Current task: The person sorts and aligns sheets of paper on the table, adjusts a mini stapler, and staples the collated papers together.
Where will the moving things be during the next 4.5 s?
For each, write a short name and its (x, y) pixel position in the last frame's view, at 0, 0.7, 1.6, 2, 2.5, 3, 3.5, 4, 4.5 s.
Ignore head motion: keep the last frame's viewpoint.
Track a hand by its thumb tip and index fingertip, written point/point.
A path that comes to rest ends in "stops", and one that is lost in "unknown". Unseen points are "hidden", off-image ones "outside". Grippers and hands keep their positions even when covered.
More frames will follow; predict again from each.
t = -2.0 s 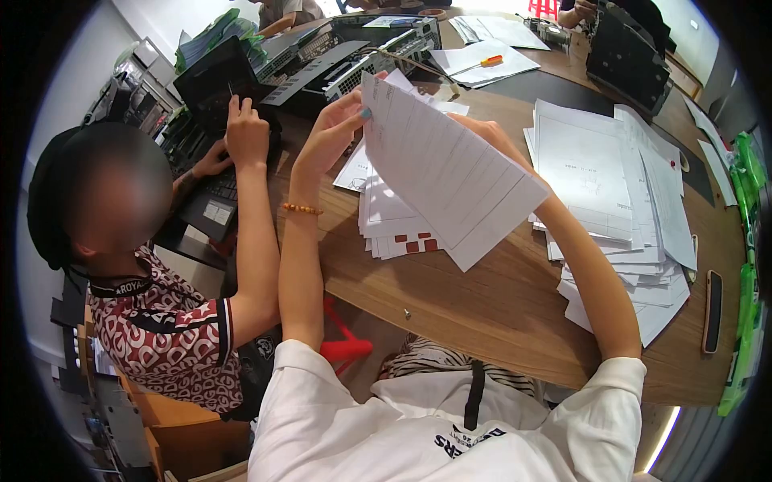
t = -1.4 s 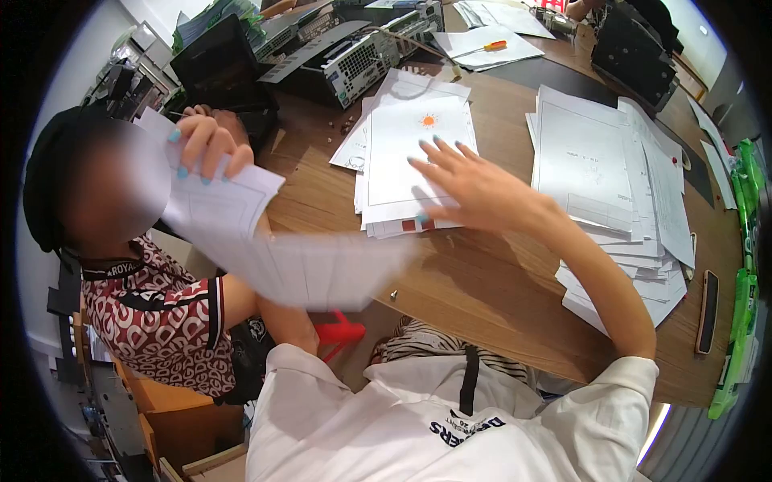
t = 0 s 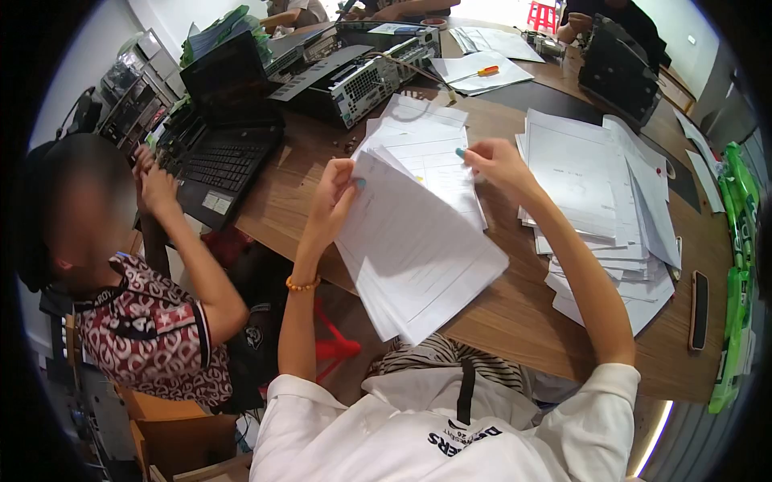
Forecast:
thin set of white worksheets: (413, 247) (408, 202) (469, 185) (466, 179) (509, 171) (501, 186) (487, 180) (483, 188) (509, 222)
left hand: (357, 185)/(361, 169) (376, 131)/(383, 114) (413, 217)/(388, 174) (431, 233)/(389, 189) (445, 197)/(419, 151) (441, 238)/(438, 204) (435, 247)/(429, 224) (451, 244)/(453, 242) (531, 132)/(523, 124)
right hand: (454, 151)/(453, 161) (432, 134)/(425, 122) (531, 187)/(531, 173) (533, 218)/(534, 193) (564, 194)/(558, 171) (562, 224)/(565, 203) (546, 233)/(544, 218) (528, 248)/(526, 218) (539, 285)/(529, 251)

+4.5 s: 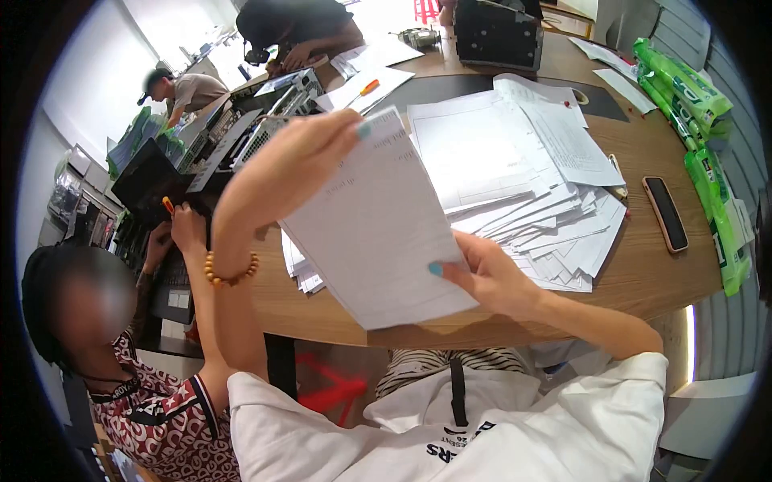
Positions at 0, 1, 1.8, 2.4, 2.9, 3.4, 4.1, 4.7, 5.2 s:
thin set of white worksheets: (376, 227) (429, 300) (436, 304) (431, 287) (421, 296) (421, 301) (416, 307) (410, 314) (403, 332)
cream mini stapler: (618, 178) (618, 178) (618, 174) (631, 168) (477, 233) (468, 238) (470, 239) (479, 245) (474, 212)
left hand: (355, 139)/(358, 134) (411, 215)/(425, 203) (408, 225)/(409, 226) (410, 217)/(415, 211) (416, 225)/(417, 216) (417, 234)/(423, 223) (420, 239)/(427, 229) (425, 245)/(429, 239) (415, 239)/(421, 239)
right hand: (439, 270)/(418, 243) (453, 234)/(446, 226) (615, 191)/(622, 179) (635, 191)/(637, 168) (490, 259)/(486, 210) (478, 261)/(484, 226) (473, 257)/(483, 233) (479, 266)/(487, 244) (479, 193)/(489, 226)

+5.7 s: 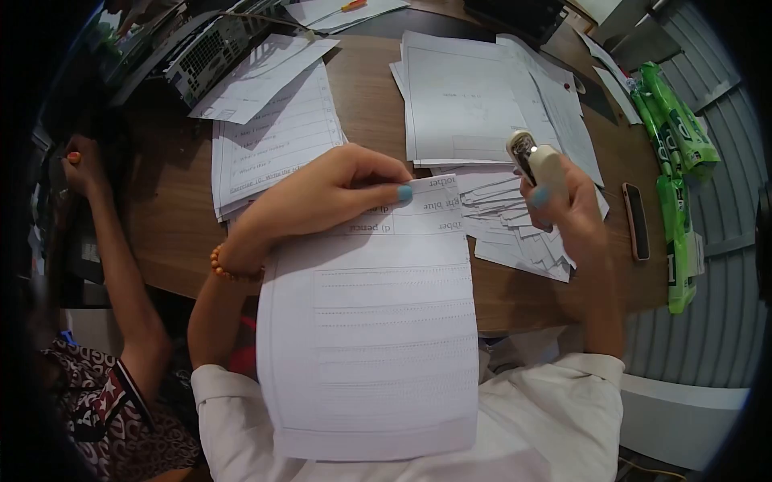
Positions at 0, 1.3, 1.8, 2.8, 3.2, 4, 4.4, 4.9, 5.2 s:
thin set of white worksheets: (374, 313) (380, 298) (371, 299) (396, 263) (396, 265) (495, 115) stops
cream mini stapler: (538, 166) (482, 216) (477, 224) (521, 222) (501, 279) (622, 135) (604, 164) (603, 154) (653, 142)
white sheet with dense printed text: (568, 127) (568, 127) (568, 127) (568, 127) (568, 127) (568, 127) (568, 127) (568, 114) (588, 84)
left hand: (404, 197)/(400, 204) (407, 202)/(413, 196) (408, 216)/(417, 202) (407, 212)/(405, 197) (406, 194)/(405, 183) (236, 158)/(243, 150) (249, 157)/(259, 152) (258, 161)/(267, 159) (256, 162)/(264, 157)
right hand: (538, 186)/(519, 179) (470, 242)/(491, 208) (459, 245)/(487, 228) (496, 249)/(510, 213) (497, 312)/(473, 285) (625, 114)/(600, 121) (590, 168)/(598, 155) (589, 157)/(597, 143) (638, 126)/(654, 122)

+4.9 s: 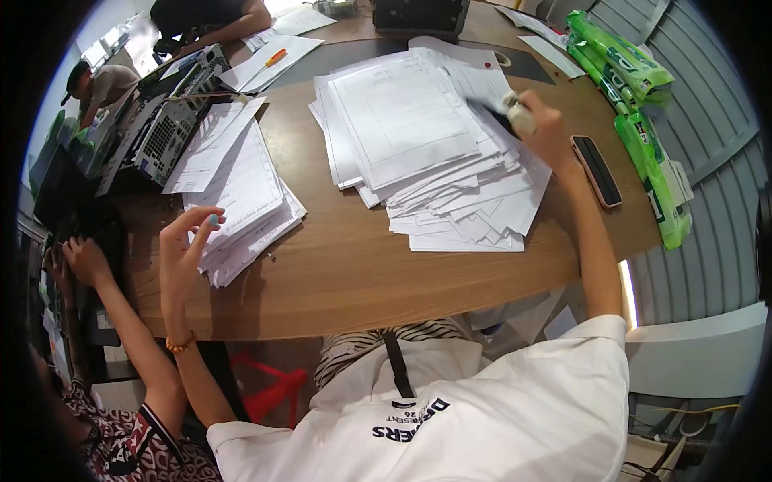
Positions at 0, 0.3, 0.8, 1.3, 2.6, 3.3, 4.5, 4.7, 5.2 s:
cream mini stapler: (519, 114) (548, 79) (399, 218) (404, 180) hidden (262, 166) stops
thick stack of worksheets with colored pictures: (244, 199) (244, 199) (244, 199) (244, 199) (233, 195) (231, 193) (227, 182) (173, 190) (213, 177)
white sheet with dense printed text: (482, 90) (477, 55) (365, 153) (391, 116) (397, 119) stops
left hand: (212, 218)/(220, 215) (209, 219)/(216, 214) (189, 229)/(198, 222) (192, 195)/(184, 183) (261, 225)/(249, 187) (249, 212)/(245, 199) (242, 223)/(249, 197) (176, 188)/(183, 165) (134, 163)/(117, 167)
right hand: (511, 123)/(513, 107) (533, 72)/(547, 60) (426, 209)/(402, 185) (435, 185)/(413, 145) (295, 185)/(275, 177) (289, 196)/(273, 198) (281, 174)/(262, 162) (260, 177)/(228, 122) (221, 134)/(224, 136)

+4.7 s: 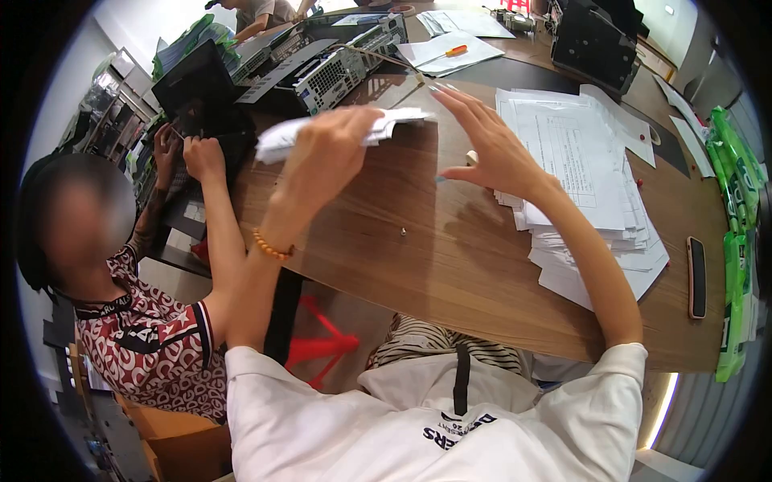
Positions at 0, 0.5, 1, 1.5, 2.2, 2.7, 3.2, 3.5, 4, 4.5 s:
thick stack of worksheets with colored pictures: (344, 130) (383, 136) (396, 154) (390, 155) (395, 82) (378, 137) (390, 159) (397, 153) (343, 161) (380, 189)
left hand: (360, 131)/(379, 114) (312, 88)/(285, 84) (361, 131)/(359, 123) (357, 131)/(357, 121) (354, 109)/(306, 80) (329, 126)/(338, 111) (322, 143)/(336, 141) (327, 141)/(343, 138) (313, 117)/(320, 101) (400, 149)/(402, 130)
right hand: (443, 159)/(436, 97) (418, 103)/(414, 105) (420, 117)/(418, 118) (408, 117)/(405, 109) (411, 104)/(416, 76) (425, 72)/(439, 56) (422, 130)/(419, 132) (433, 126)/(425, 127) (457, 72)/(466, 52) (432, 138)/(440, 143)

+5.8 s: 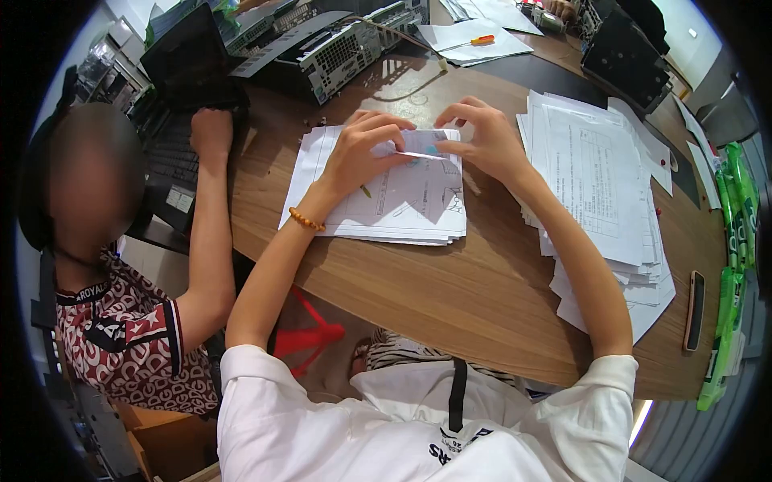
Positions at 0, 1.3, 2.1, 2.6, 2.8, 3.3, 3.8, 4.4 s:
left hand: (408, 158)/(394, 151) (390, 153)/(394, 150) (385, 155)/(387, 148) (377, 152)/(385, 142) (378, 151)/(384, 142) (380, 150)/(380, 141) stops
right hand: (443, 132)/(445, 114) (435, 133)/(440, 125) (453, 140)/(457, 133) (442, 120)/(445, 116) (441, 124)/(449, 130) (434, 125)/(424, 118) (434, 130)/(439, 127) (419, 118)/(430, 124)

